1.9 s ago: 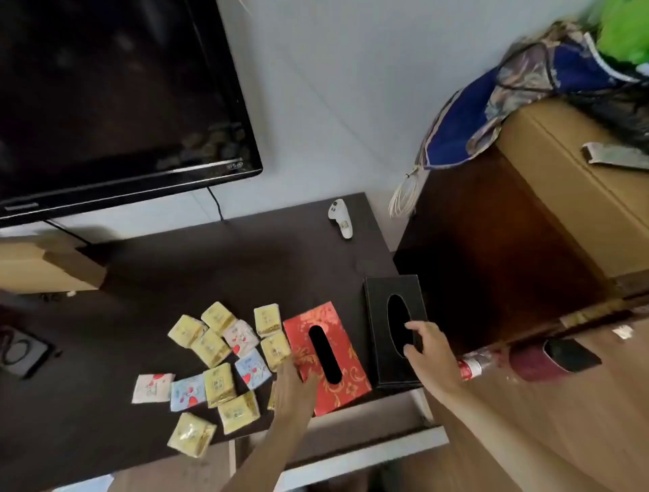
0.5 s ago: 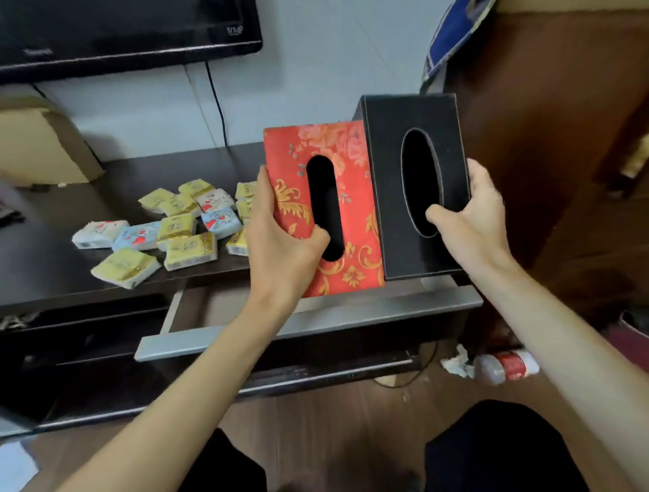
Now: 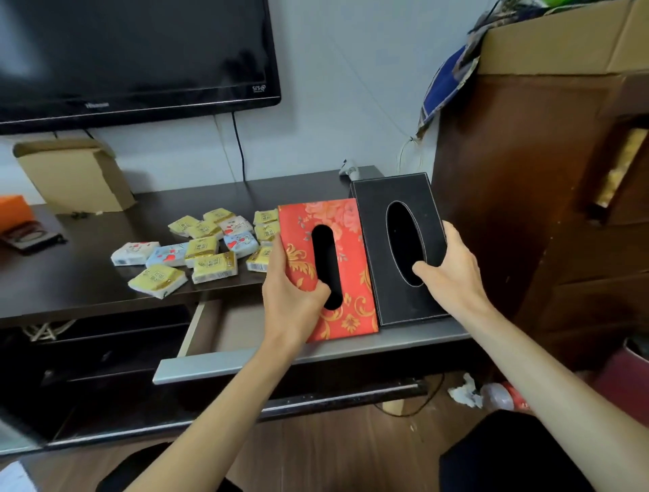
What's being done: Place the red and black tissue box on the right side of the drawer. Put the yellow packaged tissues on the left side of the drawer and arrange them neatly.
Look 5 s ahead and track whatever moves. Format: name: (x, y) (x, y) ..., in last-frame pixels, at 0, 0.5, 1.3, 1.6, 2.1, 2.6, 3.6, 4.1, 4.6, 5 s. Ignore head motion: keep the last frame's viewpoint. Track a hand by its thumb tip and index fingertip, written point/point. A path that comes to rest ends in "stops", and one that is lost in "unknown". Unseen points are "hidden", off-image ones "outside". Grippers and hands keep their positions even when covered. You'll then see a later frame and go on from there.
red floral tissue box: (327, 268) (344, 342) (346, 382) (344, 386) (345, 390) (351, 394) (317, 354) stops
black leather tissue box: (404, 246) (435, 317) (436, 353) (435, 365) (441, 375) (443, 375) (404, 331) stops
drawer with silver front: (314, 330) (324, 387) (329, 400) (327, 392) (338, 387) (249, 354) stops
yellow tissue pack: (214, 267) (214, 267) (214, 267) (214, 267) (214, 267) (214, 267) (214, 267) (228, 276) (224, 274) (223, 291)
yellow tissue pack: (260, 260) (260, 260) (260, 260) (260, 260) (260, 260) (260, 260) (260, 260) (279, 261) (285, 260) (272, 273)
left hand: (326, 285)/(301, 222) (334, 353)/(322, 304) (341, 393)/(323, 350) (333, 381)/(314, 336) (346, 339)/(344, 328) (353, 342)/(349, 323) (230, 269)/(235, 256) (234, 280)/(234, 255) (234, 285)/(220, 237) (233, 305)/(224, 257)
right hand: (417, 269)/(438, 224) (445, 339)/(449, 293) (447, 370)/(450, 322) (438, 374)/(434, 311) (420, 335)/(400, 287) (424, 334)/(402, 289) (290, 256)/(282, 246) (280, 274)/(275, 245) (279, 256)/(293, 228) (274, 294)/(268, 249)

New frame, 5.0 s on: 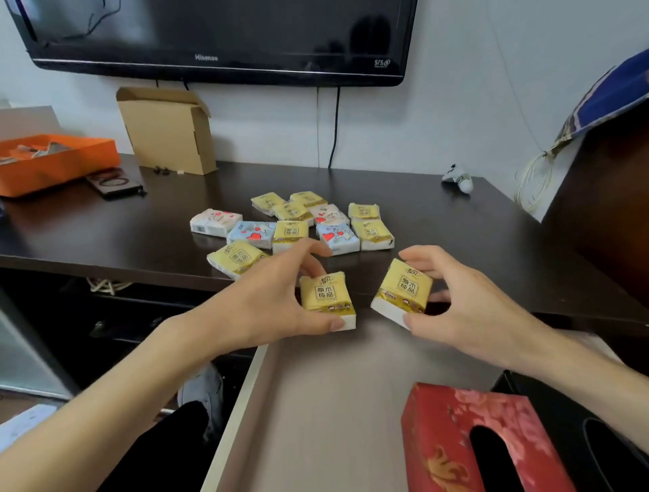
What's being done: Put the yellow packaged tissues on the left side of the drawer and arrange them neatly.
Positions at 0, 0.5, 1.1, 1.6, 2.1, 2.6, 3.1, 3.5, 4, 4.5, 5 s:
yellow tissue pack: (328, 298) (327, 389) stops
yellow tissue pack: (403, 291) (370, 391) (366, 396) (368, 394) stops
yellow tissue pack: (237, 259) (237, 259) (237, 259) (237, 259) (237, 259) (247, 260) (264, 286) (322, 442) (322, 468) (320, 472) (325, 463)
yellow tissue pack: (290, 233) (290, 233) (290, 233) (290, 233) (290, 233) (292, 240) (327, 275) (377, 444) (371, 472) (378, 487) (380, 475)
left hand: (342, 322)/(336, 253) (335, 417)/(342, 358) (330, 416)/(327, 370) (332, 421)/(331, 362) (263, 253)/(252, 227) (258, 270)/(240, 249) (275, 313)/(269, 272) (331, 491)/(329, 421) outside/(318, 454) outside/(328, 439) (331, 476)/(330, 397)
right hand: (402, 321)/(395, 255) (375, 422)/(356, 350) (377, 431)/(370, 385) (375, 426)/(363, 359) (326, 258)/(320, 244) (282, 248)/(288, 226) (320, 302)/(326, 256) outside/(370, 423) outside/(371, 454) (357, 473)/(355, 421) outside/(380, 412)

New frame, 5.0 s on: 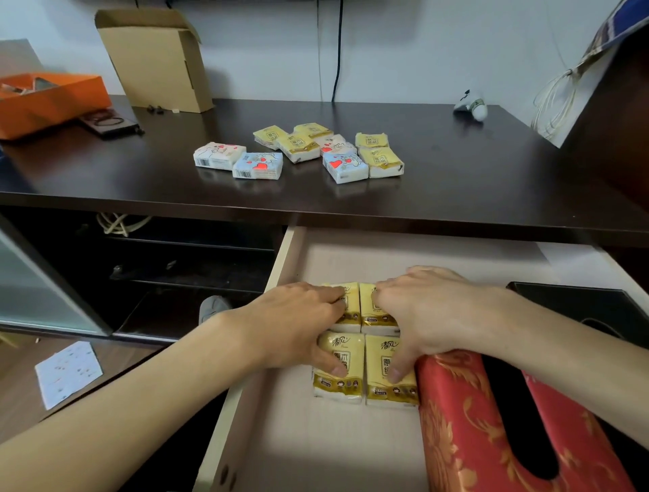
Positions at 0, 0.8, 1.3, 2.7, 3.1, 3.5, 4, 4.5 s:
yellow tissue pack: (298, 147) (298, 147) (298, 147) (350, 344) (344, 374) (338, 403) (331, 439) (340, 439)
yellow tissue pack: (381, 161) (381, 161) (381, 161) (406, 180) (401, 258) (396, 339) (389, 445) (398, 442)
left hand: (346, 373)/(343, 313) (358, 305)/(352, 280) (320, 151)/(313, 127) (368, 383)/(365, 315) unknown
right hand: (383, 384)/(390, 322) (375, 275)/(375, 263) (381, 172)/(377, 151) (401, 173)/(407, 183) unknown

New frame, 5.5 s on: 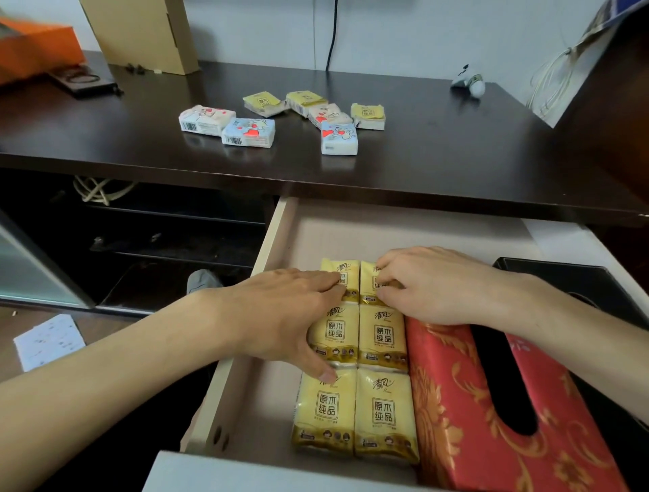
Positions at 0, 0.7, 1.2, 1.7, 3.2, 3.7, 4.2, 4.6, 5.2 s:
yellow tissue pack: (264, 103) (264, 103) (273, 94) (274, 90) (334, 267) stops
yellow tissue pack: (305, 101) (305, 101) (304, 93) (309, 71) (378, 260) (383, 260) (380, 274) stops
left hand: (337, 378)/(343, 288) (306, 158)/(312, 163) (280, 94)/(270, 78) (280, 100)/(272, 72) (341, 298)/(349, 244) (336, 296)/(342, 265) (337, 298)/(345, 264) (338, 299)/(349, 262) (338, 302)/(355, 250)
right hand: (376, 285)/(392, 302) (380, 137)/(364, 137) (314, 80)/(314, 75) (302, 80)/(317, 51) (347, 272)/(361, 242) (376, 278)/(365, 238) (371, 283)/(370, 251) (368, 303)/(357, 233) (371, 305)/(363, 228)

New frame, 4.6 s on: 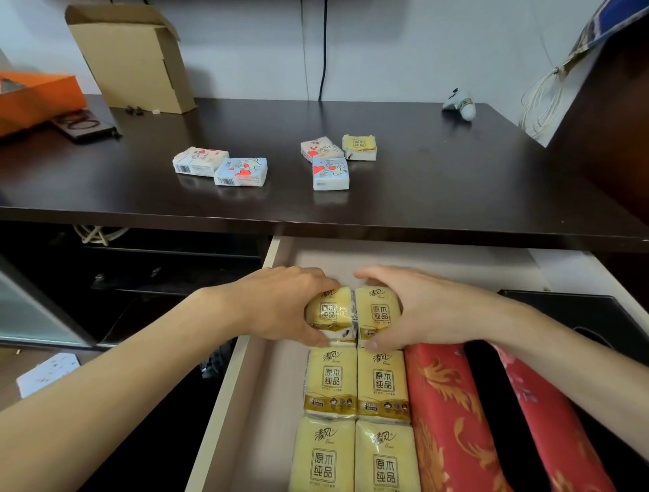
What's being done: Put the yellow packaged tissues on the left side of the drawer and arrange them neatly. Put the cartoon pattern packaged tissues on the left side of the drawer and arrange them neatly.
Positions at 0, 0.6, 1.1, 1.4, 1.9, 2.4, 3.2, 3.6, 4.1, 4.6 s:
pink cartoon tissue pack: (200, 161) (200, 161) (200, 161) (202, 158) (205, 152) (315, 156) (362, 219) (331, 364) (329, 382) (331, 390)
pink cartoon tissue pack: (320, 149) (320, 149) (320, 149) (320, 149) (306, 135) (394, 154) (415, 220) (392, 349) (383, 383) (383, 391)
left hand: (334, 342)/(345, 300) (334, 346)/(351, 287) (316, 182)/(322, 181) (248, 139)/(241, 134) (218, 155)/(196, 148) (325, 190)/(312, 121) (361, 242)/(366, 189) (327, 390)/(341, 322) (328, 404)/(343, 341) (336, 418)/(353, 346)
right hand: (365, 347)/(353, 269) (369, 349)/(359, 263) (380, 166)/(369, 164) (338, 131)/(332, 132) (304, 148)/(313, 124) (379, 171)/(392, 137) (413, 249)/(410, 191) (394, 391)/(377, 301) (375, 419)/(381, 364) (375, 391)/(379, 383)

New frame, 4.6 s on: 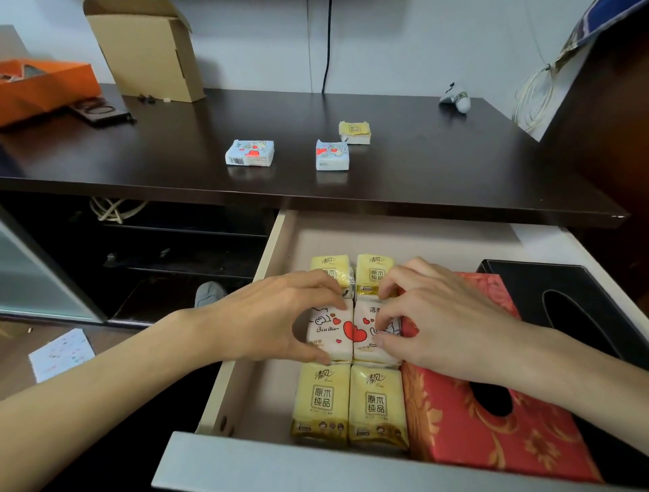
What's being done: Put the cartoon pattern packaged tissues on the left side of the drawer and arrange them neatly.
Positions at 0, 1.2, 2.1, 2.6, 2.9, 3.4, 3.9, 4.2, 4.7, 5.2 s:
pink cartoon tissue pack: (331, 331) (331, 317) stops
pink cartoon tissue pack: (375, 333) (372, 320) stops
blue cartoon tissue pack: (249, 152) (277, 168) (293, 199) (322, 365) (328, 384) (327, 396) stops
blue cartoon tissue pack: (332, 155) (343, 169) (353, 190) (404, 333) (396, 359) (384, 396) stops
left hand: (334, 359)/(351, 302) (291, 174)/(268, 177) (298, 212)/(289, 197) (314, 405)/(340, 335) (320, 431)/(344, 351) (318, 435)/(336, 373) (313, 436)/(339, 373) (338, 330)/(338, 311) (345, 268)/(348, 245) (338, 278)/(340, 258)
right hand: (368, 334)/(372, 332) (338, 187)/(346, 180) (342, 210)/(358, 192) (378, 382)/(360, 291) unknown

